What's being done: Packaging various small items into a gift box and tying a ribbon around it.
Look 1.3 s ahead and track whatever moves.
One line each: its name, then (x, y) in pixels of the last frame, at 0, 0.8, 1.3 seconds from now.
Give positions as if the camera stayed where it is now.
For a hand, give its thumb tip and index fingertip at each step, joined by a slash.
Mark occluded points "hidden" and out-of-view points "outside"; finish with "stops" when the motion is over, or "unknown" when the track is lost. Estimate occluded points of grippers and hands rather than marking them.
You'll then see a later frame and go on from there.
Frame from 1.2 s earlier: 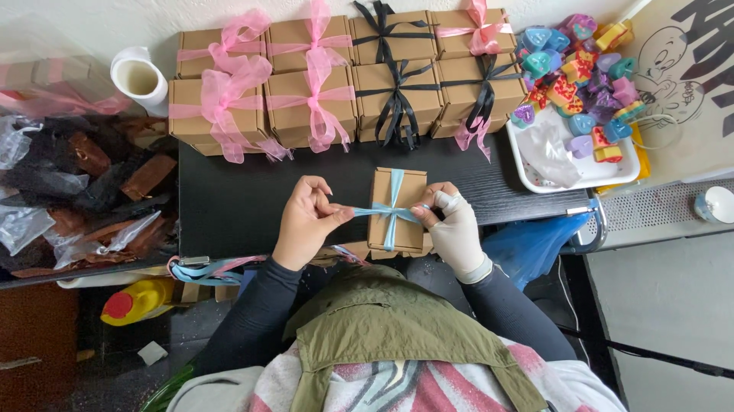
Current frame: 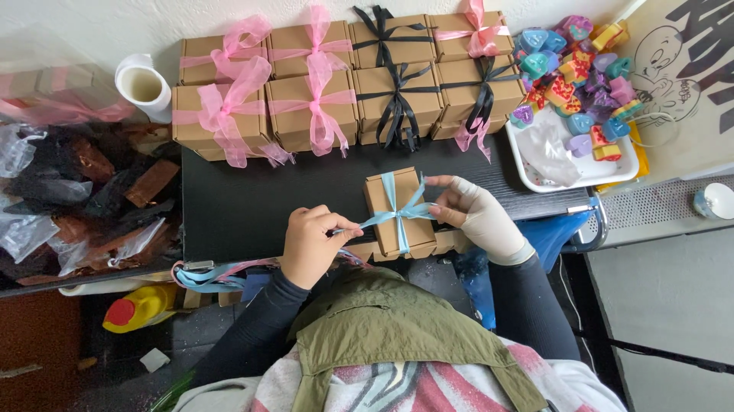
small cardboard gift box: (399, 213) (408, 210) (420, 205)
light blue ribbon: (397, 214) (410, 213) (430, 207)
left hand: (360, 233)/(355, 229) (397, 249)/(388, 244) (359, 226)/(353, 218)
right hand: (431, 210)/(425, 190) (431, 215)/(454, 172) (422, 247)/(424, 178)

